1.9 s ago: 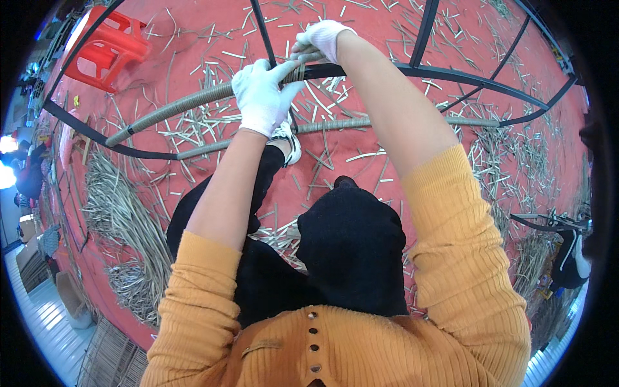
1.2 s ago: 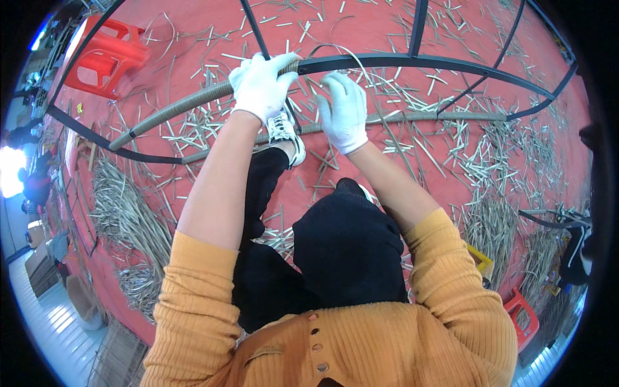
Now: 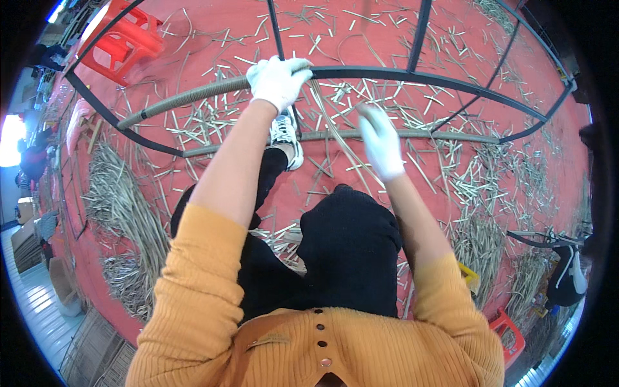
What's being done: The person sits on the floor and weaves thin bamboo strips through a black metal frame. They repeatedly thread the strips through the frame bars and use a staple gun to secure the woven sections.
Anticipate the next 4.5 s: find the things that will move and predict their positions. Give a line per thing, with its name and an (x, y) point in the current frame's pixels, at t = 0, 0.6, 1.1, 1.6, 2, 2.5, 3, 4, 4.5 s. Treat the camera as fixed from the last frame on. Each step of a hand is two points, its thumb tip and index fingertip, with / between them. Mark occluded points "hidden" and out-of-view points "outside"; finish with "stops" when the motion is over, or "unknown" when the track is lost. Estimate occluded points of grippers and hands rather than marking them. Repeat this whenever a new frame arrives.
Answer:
bunch of thin bamboo strips: (337, 134) (323, 99) (323, 82) (337, 77) (383, 74) (417, 92) (361, 83) (354, 134) (331, 80)
black metal frame: (410, 75) (413, 83) (413, 89) (413, 86) (415, 89) (415, 87) (413, 81) (405, 96) (403, 89)
left hand: (309, 74)/(305, 67) (306, 90)/(308, 72) (281, 88)/(282, 68) (326, 87)/(326, 78) (326, 89)/(326, 82) (334, 92)/(337, 78) (341, 84)/(335, 82) (326, 97)/(322, 92) (319, 81)/(320, 75)
right hand: (363, 122)/(361, 111) (327, 102)/(322, 115) (321, 58)/(319, 67) (336, 51)/(350, 45) (325, 99)/(328, 92) (335, 48)/(337, 61) (332, 102)/(327, 98) (397, 196)/(394, 190) (345, 55)/(333, 63)

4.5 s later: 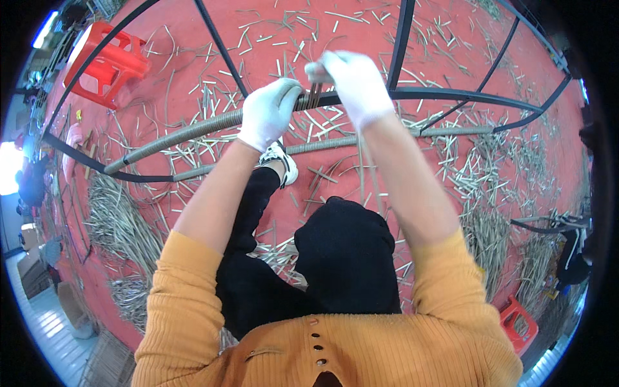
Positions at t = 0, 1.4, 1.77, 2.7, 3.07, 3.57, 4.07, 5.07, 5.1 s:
bunch of thin bamboo strips: (314, 92) (363, 84) (340, 132) (335, 118) (333, 86) (344, 123) (362, 162) (327, 93) (327, 92)
black metal frame: (392, 93) (389, 90) (381, 72) (389, 93) (390, 92) (384, 80) (386, 89) (378, 91) (378, 90)
left hand: (302, 94)/(303, 87) (326, 102)/(318, 94) (326, 85)/(318, 75) (328, 100)/(322, 92) (334, 106)/(332, 93) (336, 86)/(331, 84) (335, 96)/(327, 98) (311, 91)/(310, 87) (309, 89)/(309, 85)
right hand: (326, 64)/(315, 73) (325, 122)/(330, 99) (355, 183)/(358, 180) (325, 110)/(322, 118) (329, 65)/(337, 71) (357, 159)/(355, 164) (429, 335)/(432, 339) (325, 71)/(321, 84) (322, 62)/(319, 78)

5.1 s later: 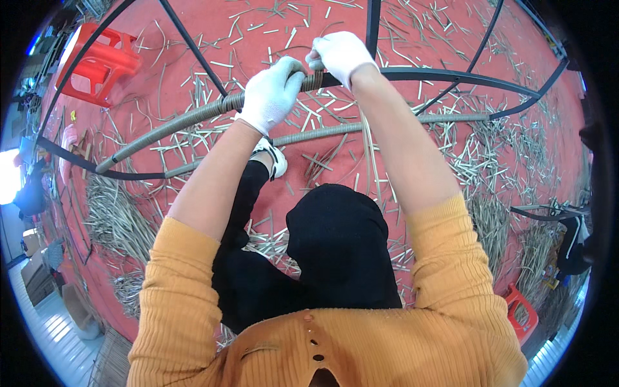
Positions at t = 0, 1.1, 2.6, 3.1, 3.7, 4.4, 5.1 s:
bunch of thin bamboo strips: (318, 77) (361, 105) (373, 99) (360, 149) (328, 102) (366, 82) (342, 138)
black metal frame: (371, 74) (377, 70) (374, 84) (364, 62) (369, 79) (369, 80) (340, 69)
left hand: (300, 75)/(299, 71) (236, 122)/(239, 115) (331, 96)/(328, 92) (322, 67)/(320, 66) (320, 90)/(319, 79) (335, 92)/(325, 92) (307, 80)/(301, 80)
right hand: (312, 47)/(310, 63) (319, 45)/(313, 60) (325, 111)/(320, 108) (409, 299)/(413, 298) (330, 104)/(321, 112) (351, 115)/(352, 96) (411, 291)/(414, 289)

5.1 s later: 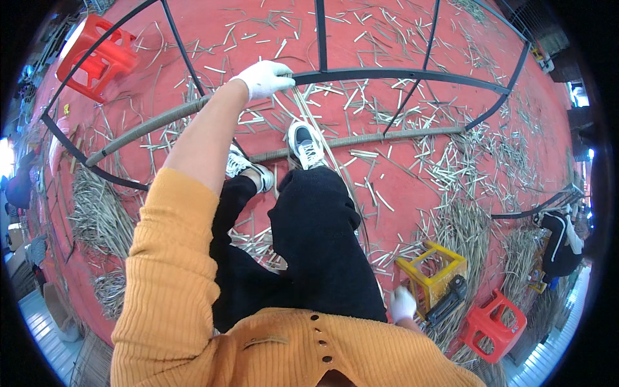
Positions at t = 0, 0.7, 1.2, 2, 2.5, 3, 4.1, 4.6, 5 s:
bunch of thin bamboo strips: (324, 145) (296, 111) (317, 92) (324, 135) (307, 94) (321, 94) (319, 111) (331, 98) (319, 111)
black metal frame: (323, 75) (326, 87) (328, 88) (326, 78) (329, 89) (332, 91) (329, 93) (327, 88) (326, 83)
left hand: (293, 83)/(288, 84) (288, 97)/(287, 88) (300, 97)/(296, 89) (304, 82)/(298, 86) (295, 93)/(295, 90) (316, 97)/(308, 97) (311, 100)/(306, 94) (315, 103)/(315, 89) (316, 84)/(309, 83)
right hand: (392, 293)/(395, 291) (302, 121)/(295, 131) (335, 110)/(328, 100) (365, 240)/(365, 236) (320, 81)/(307, 91) (323, 101)/(319, 83) (321, 117)/(315, 126) (334, 68)/(318, 77) (323, 116)/(322, 122)

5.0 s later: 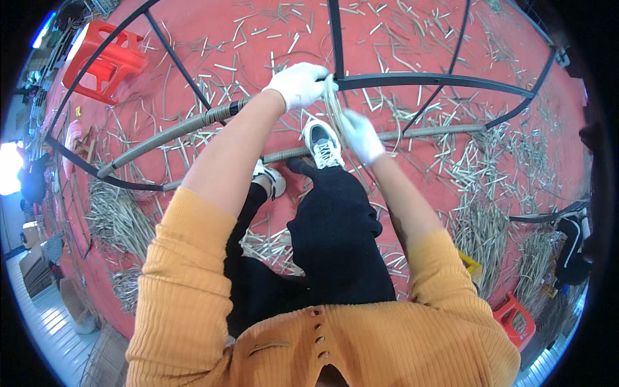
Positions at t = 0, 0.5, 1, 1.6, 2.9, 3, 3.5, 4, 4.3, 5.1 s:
bunch of thin bamboo strips: (335, 111) (352, 144) (318, 125) (312, 111) (307, 104) (306, 105) (318, 121) (367, 159) (342, 146) (332, 138)
black metal frame: (340, 83) (334, 70) (315, 103) (318, 99) (318, 111) (317, 109) (319, 100) (319, 82) (323, 98) (310, 105)
left hand: (330, 84)/(323, 83) (330, 74)/(323, 72) (309, 110)/(304, 106) (306, 111)/(303, 93) (304, 98)/(295, 95) (310, 112)/(302, 103) (315, 108)/(311, 106) (316, 90)/(306, 89) (319, 107)/(311, 100) (307, 111)/(299, 103)
right hand: (339, 118)/(338, 123) (390, 314)/(394, 315) (329, 120)/(322, 114) (321, 112)/(316, 123) (305, 89)/(304, 91) (308, 92)/(313, 94) (317, 115)/(313, 104) (407, 301)/(408, 309) (413, 241)/(421, 231) (357, 128)/(353, 123)

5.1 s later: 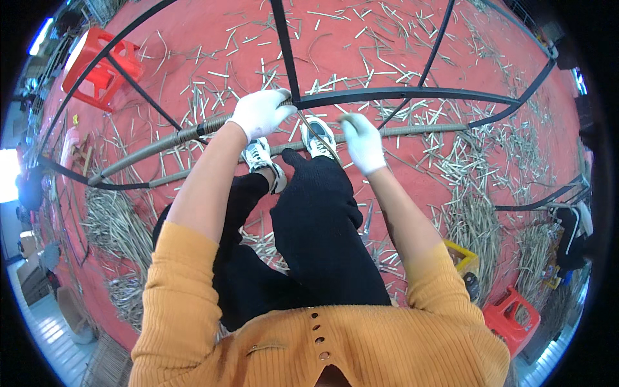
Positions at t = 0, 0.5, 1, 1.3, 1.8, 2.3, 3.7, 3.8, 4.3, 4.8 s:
bunch of thin bamboo strips: (319, 134) (311, 123) (306, 115) (320, 86) (342, 110) (367, 93) (314, 89) (315, 95) (366, 87) (330, 89)
left hand: (294, 108)/(287, 101) (291, 98)/(286, 92) (291, 105)/(284, 90) (302, 113)/(288, 98) (310, 97)/(301, 91) (309, 89)/(301, 85) (301, 101)/(303, 78) (309, 103)/(311, 81) (310, 96)/(314, 85) (311, 104)/(321, 78)
right hand: (342, 123)/(339, 119) (302, 104)/(292, 109) (311, 114)/(302, 128) (304, 47)/(298, 54) (310, 77)/(313, 77) (323, 102)/(322, 88) (321, 55)/(312, 65) (311, 77)/(319, 84) (322, 109)/(324, 102) (318, 73)/(326, 82)

